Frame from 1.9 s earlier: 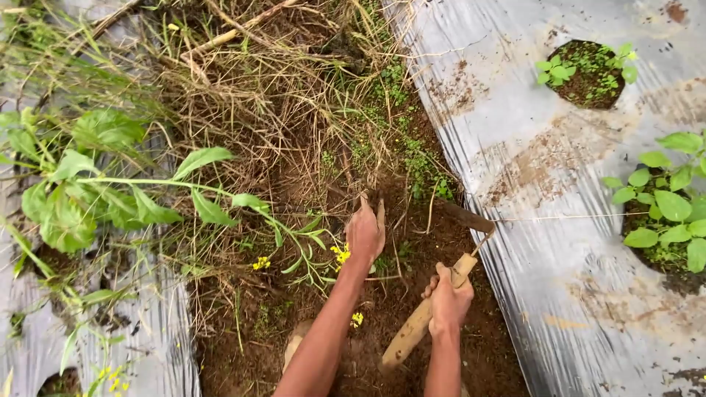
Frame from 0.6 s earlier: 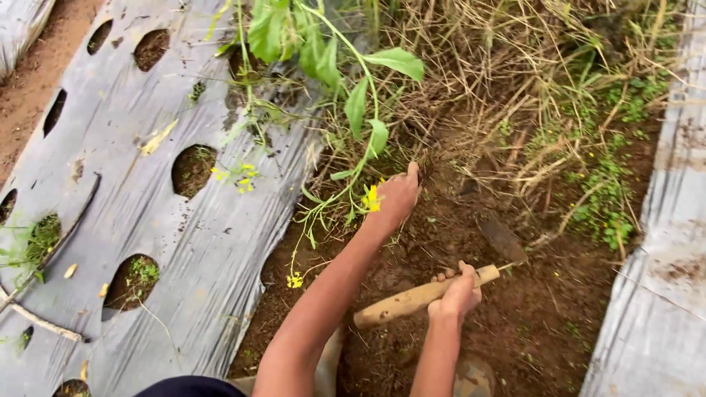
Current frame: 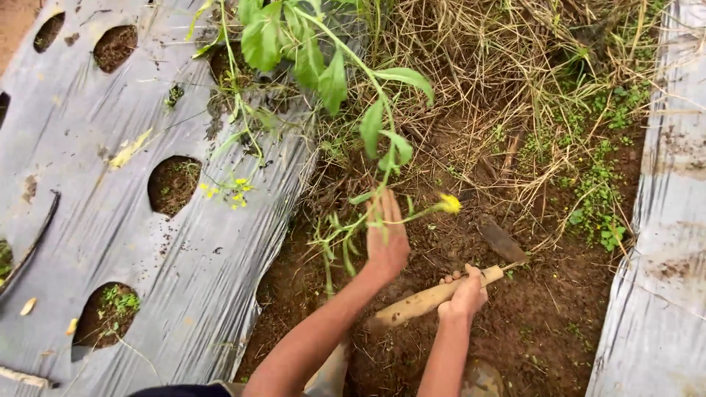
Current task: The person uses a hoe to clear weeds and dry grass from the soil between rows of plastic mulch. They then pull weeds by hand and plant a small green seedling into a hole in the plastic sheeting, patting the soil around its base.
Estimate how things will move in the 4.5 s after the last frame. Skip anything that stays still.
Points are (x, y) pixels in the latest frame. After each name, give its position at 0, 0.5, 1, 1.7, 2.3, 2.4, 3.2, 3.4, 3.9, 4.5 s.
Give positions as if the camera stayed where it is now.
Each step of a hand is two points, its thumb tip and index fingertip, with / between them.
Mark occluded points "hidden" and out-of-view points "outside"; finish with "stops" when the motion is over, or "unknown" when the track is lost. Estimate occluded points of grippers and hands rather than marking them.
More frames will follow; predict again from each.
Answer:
hand hoe with wooden handle: (472, 280) (498, 298) (510, 315) (535, 314) (568, 314) (558, 310) (564, 320) (579, 330) (555, 325) (541, 327)
left hand: (396, 233)/(391, 195) (449, 269)/(456, 250) (532, 277)/(534, 245) (522, 264)/(518, 249) (513, 262)/(512, 263) (510, 257)/(508, 259) (561, 276)/(557, 254) (570, 273)/(557, 255) (525, 258)/(524, 256) (512, 278)/(515, 264)
right hand: (468, 266)/(473, 278) (500, 283)/(493, 288) (500, 306)/(497, 308) (531, 301)/(526, 303) (560, 301)/(555, 303) (555, 297)/(552, 294) (553, 310)/(544, 310) (568, 315)/(565, 316) (547, 309)/(543, 308) (533, 312)/(528, 316)

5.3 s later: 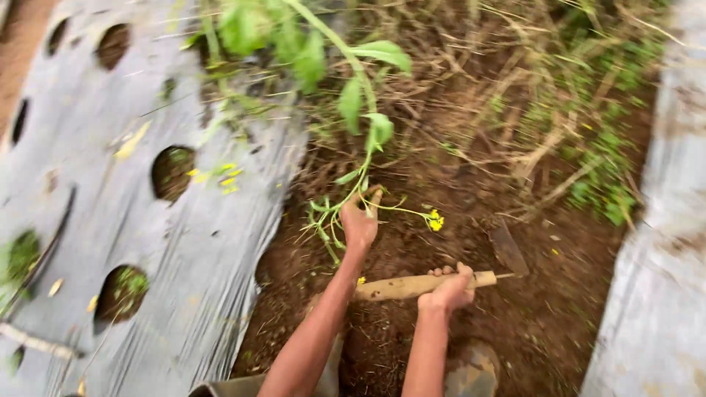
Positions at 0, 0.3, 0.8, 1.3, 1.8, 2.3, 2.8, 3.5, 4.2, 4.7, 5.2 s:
hand hoe with wooden handle: (463, 281) (450, 277) (529, 304) (566, 310) (602, 289) (590, 256) (577, 246) (590, 238) (617, 240) (589, 233) (555, 234)
left hand: (383, 196)/(376, 194) (353, 192)/(321, 165) (494, 240)/(493, 230) (593, 244)/(597, 241) (590, 192)/(644, 185) (566, 173)/(606, 186) (580, 190)/(641, 199) (575, 170)/(608, 192) (578, 199)/(587, 194) (582, 186)/(588, 182) (562, 181)/(569, 180)
right hand: (460, 266)/(461, 272) (448, 263)/(450, 268) (531, 291)/(540, 296) (564, 294)/(564, 290) (603, 272)/(589, 273) (587, 241)/(578, 240) (578, 232)/(565, 234) (588, 225)/(580, 228) (619, 225)/(607, 228) (596, 219)/(587, 218) (560, 222)/(561, 221)

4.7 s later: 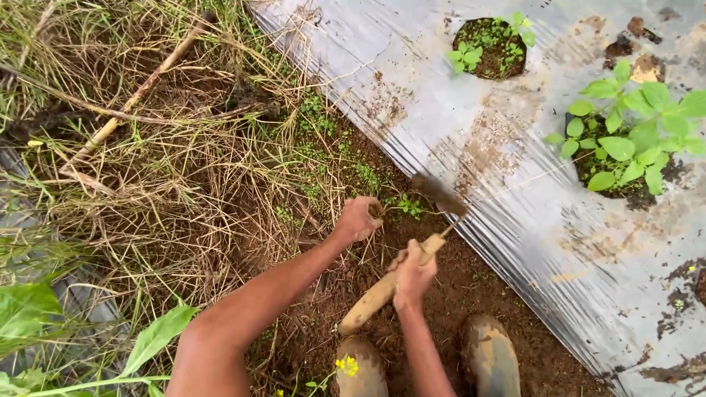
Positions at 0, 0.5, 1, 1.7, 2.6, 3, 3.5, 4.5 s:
hand hoe with wooden handle: (420, 253) (409, 268) (412, 268) (402, 273) (394, 257) (387, 218) (399, 218) (401, 234)
left hand: (382, 223)/(382, 214) (371, 226)/(373, 221) (403, 219)/(401, 190) (361, 232)/(391, 212) (375, 199)/(363, 181) (372, 211)/(372, 200) (371, 214)/(372, 213) (366, 214)/(368, 209)
right hand: (413, 241)/(408, 244) (402, 258)/(401, 256) (404, 262)/(398, 266) (391, 265)/(388, 266) (382, 251)/(379, 260) (373, 206)/(374, 214) (384, 214)/(389, 220) (389, 229)/(388, 236)

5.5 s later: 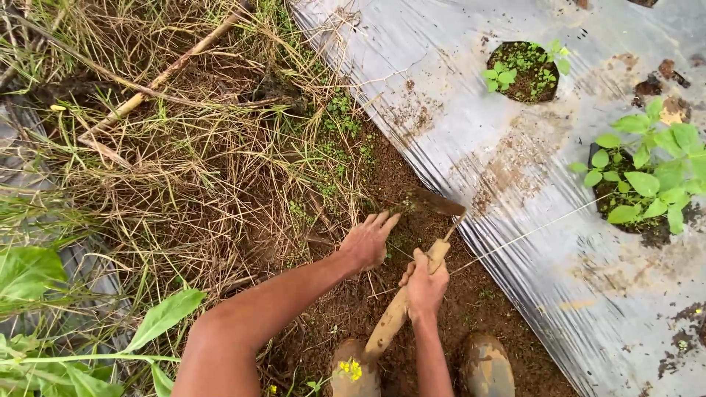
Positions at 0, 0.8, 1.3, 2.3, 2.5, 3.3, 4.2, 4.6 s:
hand hoe with wooden handle: (430, 261) (435, 256) (417, 243) (419, 242) (414, 268) (447, 271) (470, 269) (455, 267)
left hand: (375, 246)/(393, 217) (355, 238)/(390, 221) (372, 224)/(378, 217) (380, 256)/(383, 248) (378, 245)/(378, 233) (422, 276)/(390, 230) (400, 240)/(381, 232) (393, 241)/(372, 230)
right hand: (419, 254)/(415, 258) (423, 249)/(421, 252) (408, 237)/(404, 243) (408, 232)/(406, 238) (402, 263)/(399, 269) (435, 262)/(433, 269) (455, 266)/(454, 274) (441, 260)/(438, 264)

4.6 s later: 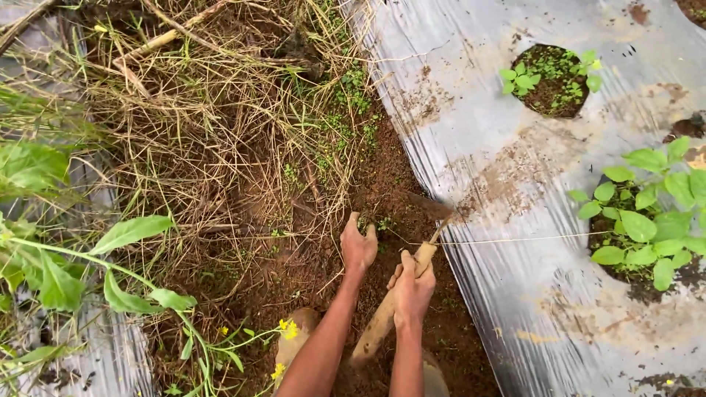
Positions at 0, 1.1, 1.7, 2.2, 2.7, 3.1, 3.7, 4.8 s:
hand hoe with wooden handle: (417, 265) (402, 256) (416, 267) (405, 286) (418, 286) (418, 286) (418, 286) (350, 312)
small clump of green weeds: (364, 225) (362, 222) (357, 236) (353, 230) (377, 249) (367, 227) (385, 226) (301, 248)
left hand: (371, 225)/(355, 211) (379, 225)/(361, 219) (372, 241)/(354, 232) (363, 240)/(348, 224) (378, 261)/(380, 237) (379, 234)/(365, 214) (385, 238)/(381, 212) (324, 256)/(298, 237)
right hand: (405, 254)/(402, 257) (393, 249)/(388, 255) (405, 257)/(402, 262) (397, 273)/(392, 278) (408, 275)/(406, 280) (409, 274)/(407, 277) (408, 275)/(406, 279) (339, 300)/(343, 304)

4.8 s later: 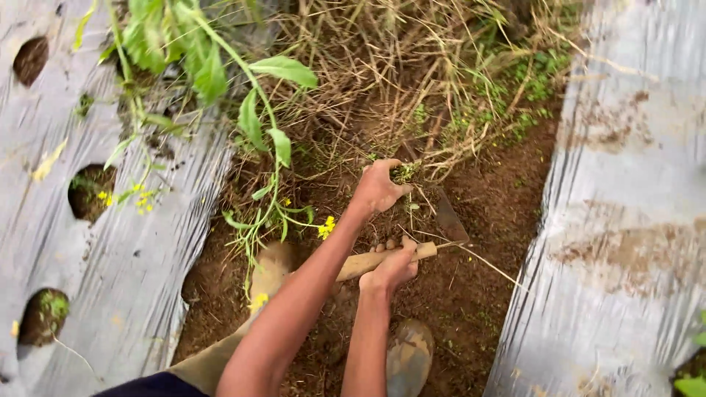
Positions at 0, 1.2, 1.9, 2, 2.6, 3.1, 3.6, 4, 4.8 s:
hand hoe with wooden handle: (406, 254) (349, 255) (378, 250) (376, 250) (248, 176) (303, 219) (321, 211) (313, 213) (316, 222)
leafy stem with yellow flowers: (271, 207) (271, 207) (271, 207) (271, 207) (260, 226) (280, 231) (166, 203) (201, 179) (231, 190)
left hand: (417, 194)/(404, 164) (260, 201)/(246, 182) (302, 210)/(310, 183) (271, 160)/(235, 114) (217, 194)/(240, 195) (257, 213)/(279, 217) (7, 126)/(71, 144) (183, 139)/(200, 144) (248, 180)/(248, 161)
right hand: (405, 237)/(403, 243) (346, 241)/(353, 245) (373, 238)/(379, 242) (374, 234)/(375, 237) (228, 168)/(232, 181) (287, 206)/(290, 216) (309, 200)/(309, 212) (299, 205)/(299, 215) (305, 212)/(306, 222)

